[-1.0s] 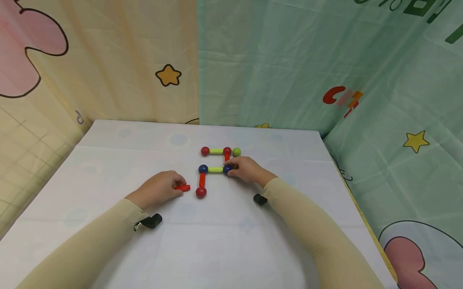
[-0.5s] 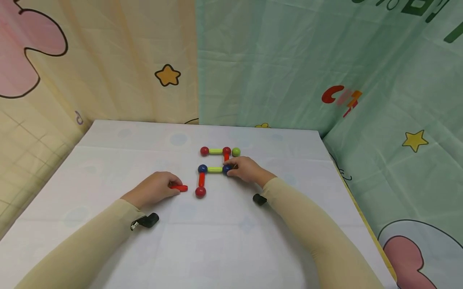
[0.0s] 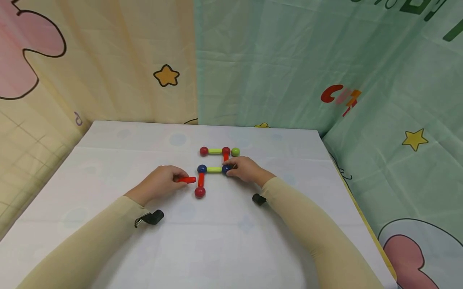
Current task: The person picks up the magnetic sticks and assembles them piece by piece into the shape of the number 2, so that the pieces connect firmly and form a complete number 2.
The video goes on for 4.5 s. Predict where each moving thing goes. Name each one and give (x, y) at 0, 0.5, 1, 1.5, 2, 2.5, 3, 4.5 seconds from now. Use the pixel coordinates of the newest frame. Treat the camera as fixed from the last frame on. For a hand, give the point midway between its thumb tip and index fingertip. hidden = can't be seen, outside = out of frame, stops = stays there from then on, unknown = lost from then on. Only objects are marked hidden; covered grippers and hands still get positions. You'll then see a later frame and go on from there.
red magnetic stick: (187, 180) (208, 185) (212, 190) (212, 191) (213, 192) (213, 192) (213, 192) (212, 184)
green magnetic ball: (235, 152) (235, 152) (235, 152) (235, 152) (235, 152) (235, 152) (235, 152) (239, 170)
left hand: (185, 184) (206, 190) (211, 194) (211, 195) (211, 196) (211, 196) (211, 196) (210, 188)
right hand: (223, 170) (223, 170) (223, 170) (222, 170) (222, 170) (227, 162) (232, 153) (236, 171)

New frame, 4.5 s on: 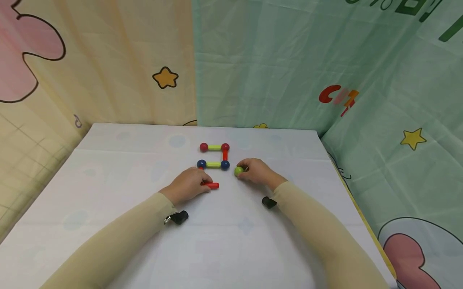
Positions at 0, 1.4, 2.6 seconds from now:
green magnetic ball: (239, 171) (226, 181) (226, 181)
right hand: (236, 172) (223, 182) (223, 182)

